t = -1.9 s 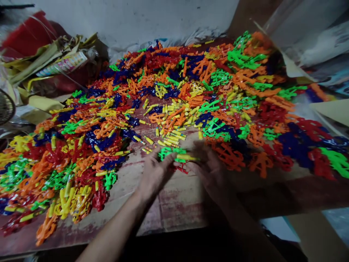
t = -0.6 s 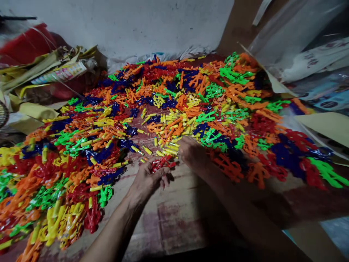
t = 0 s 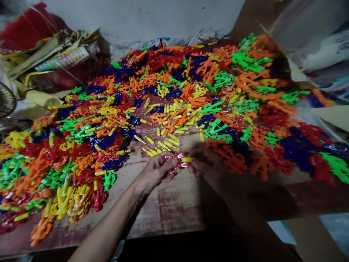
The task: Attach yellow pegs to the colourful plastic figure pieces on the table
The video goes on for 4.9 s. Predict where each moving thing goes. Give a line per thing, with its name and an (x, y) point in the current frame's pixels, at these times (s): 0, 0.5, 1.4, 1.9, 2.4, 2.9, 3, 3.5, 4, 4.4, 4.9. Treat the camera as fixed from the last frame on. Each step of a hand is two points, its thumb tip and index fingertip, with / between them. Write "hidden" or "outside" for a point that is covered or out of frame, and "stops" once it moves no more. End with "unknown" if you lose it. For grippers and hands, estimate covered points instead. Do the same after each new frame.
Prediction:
yellow peg: (188, 159) (189, 163) (184, 166) (111, 129) hidden hidden hidden hidden hidden hidden hidden
left hand: (180, 158)/(179, 165) (184, 164)/(182, 168) (181, 163)/(178, 168) (107, 134)/(106, 136) (149, 151)/(155, 138) (132, 137)/(137, 133) (130, 137)/(136, 130) (142, 130)/(143, 123) (137, 123)/(139, 123) (136, 124)/(137, 121) (140, 121)/(138, 117)
right hand: (189, 160)/(188, 158) (193, 162)/(192, 163) (185, 164)/(189, 170) (197, 163)/(193, 161) (193, 163)/(187, 166) (161, 142)/(157, 145) (143, 139)/(139, 136) (147, 123)/(145, 121) (153, 101)/(152, 101) (150, 106)/(148, 109) (136, 99)/(137, 100)

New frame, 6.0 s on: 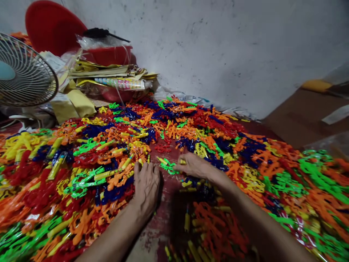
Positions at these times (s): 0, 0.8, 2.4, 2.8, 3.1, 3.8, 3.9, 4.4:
red plastic figure: (164, 148) (175, 145) outside outside outside outside outside outside
left hand: (153, 176)/(158, 171) (168, 179)/(168, 171) outside outside outside outside outside outside
right hand: (176, 163)/(182, 165) (178, 152)/(182, 153) outside outside outside outside outside outside

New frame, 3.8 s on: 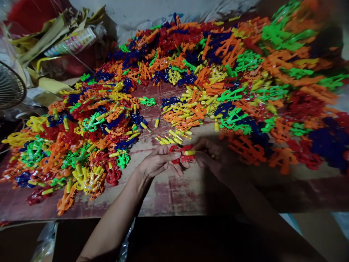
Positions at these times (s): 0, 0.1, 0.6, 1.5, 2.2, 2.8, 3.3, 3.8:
red plastic figure: (181, 154) (180, 155) (155, 144) hidden hidden hidden hidden hidden
orange plastic figure: hidden hidden hidden (198, 112) (181, 135) (193, 155) (198, 167) (196, 168)
yellow peg: (190, 153) (189, 153) (169, 143) hidden hidden hidden hidden hidden
yellow peg: hidden hidden hidden hidden hidden (204, 152) (207, 164) (205, 165)
left hand: (183, 155)/(187, 161) (183, 155)/(186, 161) (164, 145)/(158, 149) (191, 123)/(192, 123) (186, 131)/(182, 136) (199, 158)/(196, 158) (206, 169)/(198, 171) (209, 172)/(200, 173)
right hand: (193, 152)/(194, 152) (193, 152)/(194, 155) (188, 159)/(184, 146) (217, 128)/(215, 129) (206, 144)/(203, 143) (210, 154)/(206, 154) (213, 158)/(211, 166) (209, 161)/(214, 174)

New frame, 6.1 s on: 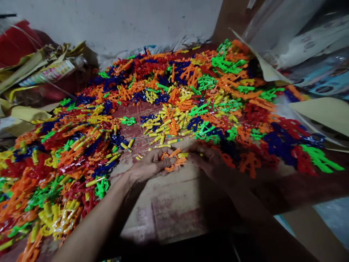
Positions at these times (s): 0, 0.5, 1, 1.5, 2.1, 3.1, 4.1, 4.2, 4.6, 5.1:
orange plastic figure: (174, 159) (175, 170) (175, 174) hidden hidden hidden hidden hidden hidden hidden
yellow plastic figure: hidden hidden hidden hidden hidden (168, 156) (170, 168) (170, 170) stops
yellow peg: (183, 155) (186, 164) (182, 169) hidden hidden hidden hidden hidden hidden hidden
yellow peg: hidden hidden hidden hidden hidden (178, 148) (172, 159) (173, 162) stops
left hand: (184, 163)/(177, 164) (183, 173)/(178, 172) (183, 177)/(179, 176) (100, 145)/(98, 139) (146, 126)/(147, 119) (174, 153)/(173, 157) (173, 172)/(174, 169) (174, 173)/(176, 171) (176, 176)/(176, 176) (176, 175)/(173, 175)
right hand: (187, 153)/(184, 153) (190, 161)/(190, 160) (186, 163)/(187, 167) (181, 158)/(181, 166) (178, 146)/(174, 146) (184, 144)/(183, 146) (180, 161)/(182, 162) (180, 163)/(183, 164) (180, 166)/(184, 169) (179, 164)/(184, 168)

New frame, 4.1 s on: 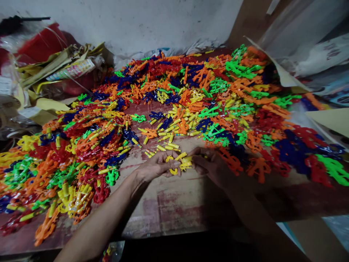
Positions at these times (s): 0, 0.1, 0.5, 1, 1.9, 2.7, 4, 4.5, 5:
yellow plastic figure: (179, 164) (179, 166) (180, 169) (179, 167) (180, 172) hidden hidden hidden hidden
dark blue plastic figure: (156, 116) (156, 116) (156, 116) (156, 116) (156, 116) (156, 116) (151, 108) (164, 148) (167, 151)
yellow peg: (182, 156) (182, 158) (183, 161) (182, 159) (184, 165) hidden hidden hidden hidden
yellow peg: hidden hidden hidden hidden hidden (189, 157) (184, 148) (176, 146) (178, 151)
left hand: (183, 166)/(183, 165) (183, 168)/(184, 168) (186, 170)/(184, 172) (186, 169)/(182, 170) (186, 175)/(182, 175) (144, 122)/(145, 125) (153, 111)/(154, 106) (166, 145)/(165, 143) (171, 148)/(170, 146)
right hand: (190, 157)/(191, 159) (190, 159)/(191, 161) (189, 162)/(193, 166) (189, 161)/(192, 165) (190, 164)/(193, 172) (177, 152)/(175, 156) (188, 148)/(184, 147) (180, 148)/(178, 146) (183, 150)/(181, 152)

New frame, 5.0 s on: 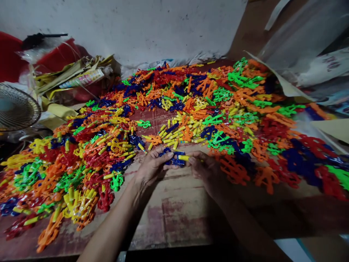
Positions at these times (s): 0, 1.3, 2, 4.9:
yellow plastic figure: (166, 103) (166, 103) (166, 103) (168, 153)
right hand: (189, 157)/(187, 159) (186, 159)/(186, 159) (184, 163)/(186, 164) unknown

